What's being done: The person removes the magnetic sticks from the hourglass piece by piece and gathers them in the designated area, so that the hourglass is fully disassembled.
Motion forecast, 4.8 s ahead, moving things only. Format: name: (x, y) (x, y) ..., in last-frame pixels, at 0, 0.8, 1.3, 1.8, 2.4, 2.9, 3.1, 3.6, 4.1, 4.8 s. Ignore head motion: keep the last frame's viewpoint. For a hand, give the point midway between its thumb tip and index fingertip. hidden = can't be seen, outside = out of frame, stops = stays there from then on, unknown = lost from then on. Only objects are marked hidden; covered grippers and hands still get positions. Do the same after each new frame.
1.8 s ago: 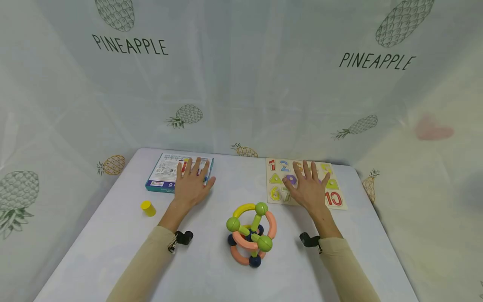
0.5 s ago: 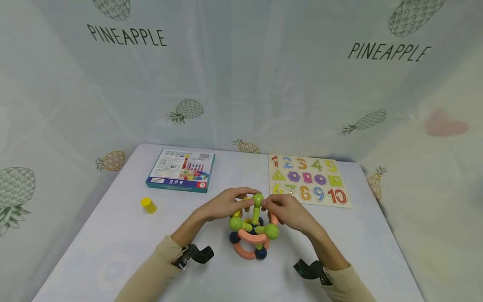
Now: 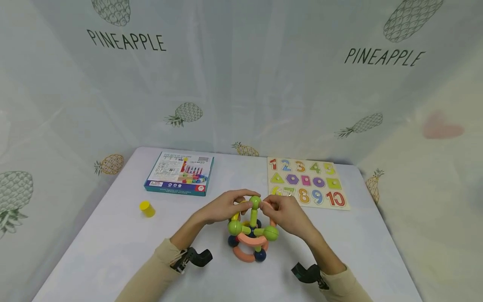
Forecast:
pink curved magnetic stick: (272, 215) (288, 221) (285, 224) stops
left hand: (258, 203) (259, 205) (258, 205) (257, 204) (255, 204) (256, 205) (255, 209) stops
right hand: (262, 211) (282, 215) (281, 219) (281, 220) (281, 215) (263, 203) (256, 207) (255, 208) (255, 208) (257, 200)

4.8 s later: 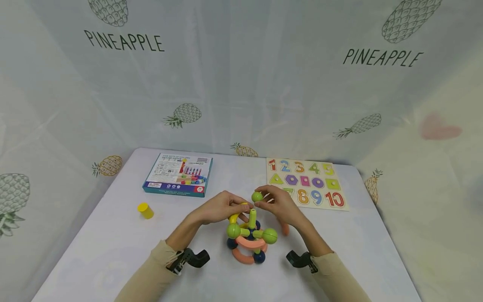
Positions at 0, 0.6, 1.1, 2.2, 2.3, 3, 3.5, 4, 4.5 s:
green magnetic ball: (257, 197) (246, 200) hidden hidden hidden hidden hidden hidden hidden
green straight magnetic stick: (253, 218) (253, 218) (253, 218) (254, 218) (255, 218) (297, 212) (319, 219) (321, 218) (322, 218)
right hand: (256, 201) (243, 204) (254, 198) (254, 223) (254, 223) (297, 216) (320, 221) (325, 219) (325, 215)

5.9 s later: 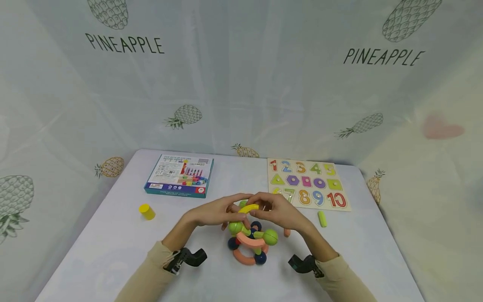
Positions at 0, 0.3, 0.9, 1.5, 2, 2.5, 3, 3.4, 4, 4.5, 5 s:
magnetic hourglass structure: (251, 238) (251, 238) (253, 239) (252, 239) (252, 239) (245, 243) stops
yellow curved magnetic stick: (248, 208) (251, 210) (257, 219) (251, 217) (271, 205) (293, 211) (293, 229) stops
green magnetic ball: (235, 226) (236, 227) (236, 227) (236, 225) (235, 224) (234, 225) (235, 224) (235, 221) (236, 217) stops
left hand: (252, 210) (250, 213) (252, 215) (251, 213) (250, 216) (248, 218) (249, 217) (250, 216) (244, 227) (242, 236) (247, 233)
right hand: (252, 213) (252, 212) (253, 217) (251, 220) (265, 203) (294, 211) (295, 227) (293, 225) (293, 226) (295, 223) (265, 216)

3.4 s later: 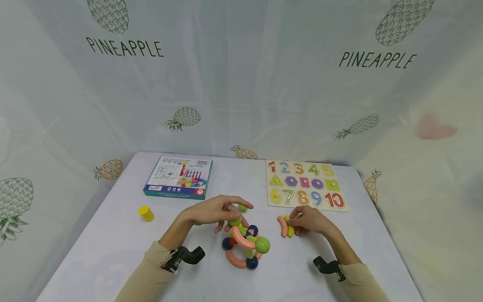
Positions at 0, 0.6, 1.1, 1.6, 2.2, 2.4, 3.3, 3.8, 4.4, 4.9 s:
pink curved magnetic stick: (241, 240) (241, 239) (241, 238) (241, 237) (238, 239) (237, 239) (232, 238) (228, 235) stops
left hand: (249, 216) (244, 227) (242, 236) (246, 233) (239, 234) (239, 232) (240, 227) (236, 232) stops
right hand: (292, 225) (291, 226) (293, 223) (264, 216) (233, 220) (232, 221) (229, 221) (230, 222) stops

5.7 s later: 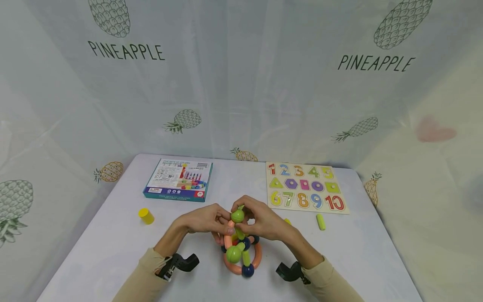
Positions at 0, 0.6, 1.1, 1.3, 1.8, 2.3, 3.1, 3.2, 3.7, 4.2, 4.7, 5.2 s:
green magnetic ball: (238, 216) (242, 209) (255, 206) (255, 210) stops
green straight magnetic stick: (241, 233) (241, 233) (241, 233) (241, 233) (241, 233) (241, 233) (241, 233) (240, 231) (239, 231) (239, 232) (264, 215) (320, 213)
right hand: (234, 224) (239, 215) (252, 209) (254, 212) (254, 212) (254, 213) (246, 232) (243, 237) (240, 238) (237, 238) (265, 221) (325, 213)

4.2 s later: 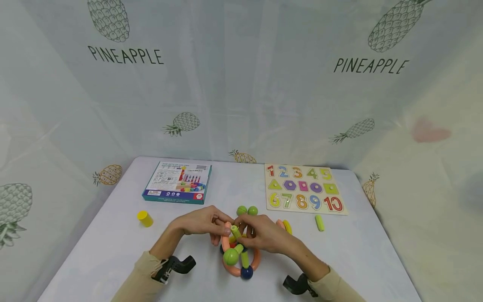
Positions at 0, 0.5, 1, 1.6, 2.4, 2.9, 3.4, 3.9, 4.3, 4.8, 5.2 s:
green straight magnetic stick: (237, 233) (262, 216) (318, 214) (328, 223) stops
pink curved magnetic stick: (225, 238) (226, 239) (226, 238) (225, 239) (226, 239) (228, 238) (230, 237) (230, 236) (235, 228) (238, 223) (239, 222)
left hand: (235, 233) (236, 233) (234, 235) (233, 236) (232, 236) (236, 235) (240, 233) (239, 234) (237, 238) (235, 241) (234, 244)
right hand: (236, 239) (263, 222) (323, 214) (331, 227) (330, 224) (310, 205) (253, 222) (237, 231) (241, 229) (246, 224) (247, 222)

